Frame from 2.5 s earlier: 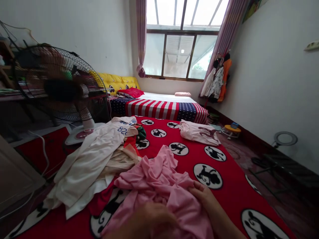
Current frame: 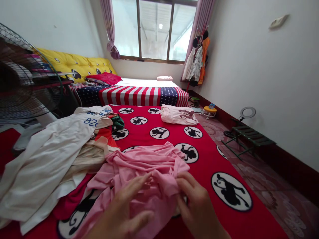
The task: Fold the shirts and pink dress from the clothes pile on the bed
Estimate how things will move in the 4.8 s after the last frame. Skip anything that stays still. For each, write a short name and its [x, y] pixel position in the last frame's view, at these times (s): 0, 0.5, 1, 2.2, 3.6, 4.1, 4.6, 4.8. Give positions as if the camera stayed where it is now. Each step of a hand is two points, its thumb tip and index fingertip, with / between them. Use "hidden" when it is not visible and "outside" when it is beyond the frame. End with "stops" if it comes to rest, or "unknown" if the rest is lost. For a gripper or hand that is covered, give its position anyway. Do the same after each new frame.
pink dress: [145, 179] [124, 192] [113, 193] [137, 186] [165, 195] [167, 190] [158, 183] [148, 175]
right hand: [178, 190]/[170, 187] [173, 183]/[166, 177] [178, 147]/[175, 146] [213, 169]/[208, 162] [209, 171]/[209, 165] [233, 143]/[242, 141] [214, 124]/[218, 119] [184, 143]/[182, 136]

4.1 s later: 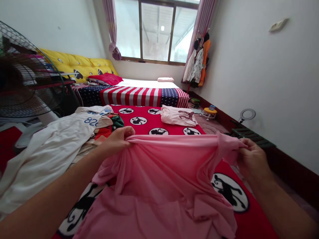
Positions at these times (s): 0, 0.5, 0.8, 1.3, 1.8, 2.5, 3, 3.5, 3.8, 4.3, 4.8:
pink dress: [164, 189] [156, 183] [146, 174] [149, 176] [153, 178] [159, 181] [153, 202] [154, 181] [157, 161] [156, 163] [152, 187]
left hand: [134, 144]/[133, 140] [128, 128]/[129, 127] [128, 132]/[127, 123] [108, 238]/[121, 221] [125, 188]/[132, 183] [113, 172]/[119, 168] [58, 186]/[73, 166] [60, 98]/[59, 92] [126, 122]/[124, 122] [132, 121]/[131, 123] [110, 181]/[115, 168]
right hand: [230, 144]/[240, 143] [212, 126]/[216, 121] [182, 144]/[180, 136] [184, 217]/[179, 219] unknown

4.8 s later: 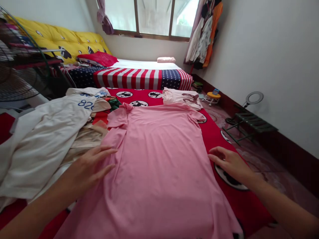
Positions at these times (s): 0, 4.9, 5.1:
pink dress: [157, 169] [170, 145] [172, 148]
left hand: [114, 165]/[118, 153] [143, 108]/[143, 99] [150, 115]/[149, 107]
right hand: [209, 155]/[210, 155] [138, 190]/[132, 182] [144, 190]/[135, 180]

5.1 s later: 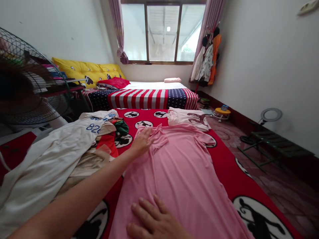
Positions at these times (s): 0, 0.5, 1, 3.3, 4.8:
pink dress: [177, 179] [177, 197] [179, 180] [158, 178] [157, 181]
left hand: [154, 138]/[153, 129] [165, 170]/[166, 157] [172, 147]/[176, 148] [151, 133]/[151, 126] [150, 153]/[155, 146]
right hand: outside/[130, 224] [202, 174]/[199, 171] [200, 140]/[206, 139] unknown

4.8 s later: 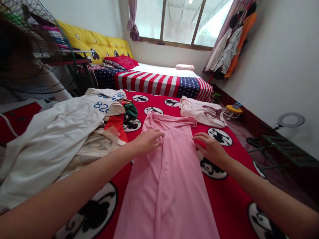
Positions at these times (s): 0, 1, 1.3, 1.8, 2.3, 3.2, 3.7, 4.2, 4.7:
pink dress: [167, 173] [167, 181] [168, 183] [169, 196] [173, 192] [168, 165] [167, 164] [168, 160] [169, 164]
left hand: [162, 143]/[167, 135] outside outside outside [134, 195]/[141, 185] [159, 139]/[164, 131] [146, 129]/[147, 124] [151, 124]/[147, 126] [148, 125]/[148, 123]
right hand: [196, 142]/[191, 140] outside outside outside [223, 196]/[219, 195] [181, 147]/[179, 135] [174, 150]/[179, 139] [147, 193]/[146, 164] [157, 193]/[153, 177]

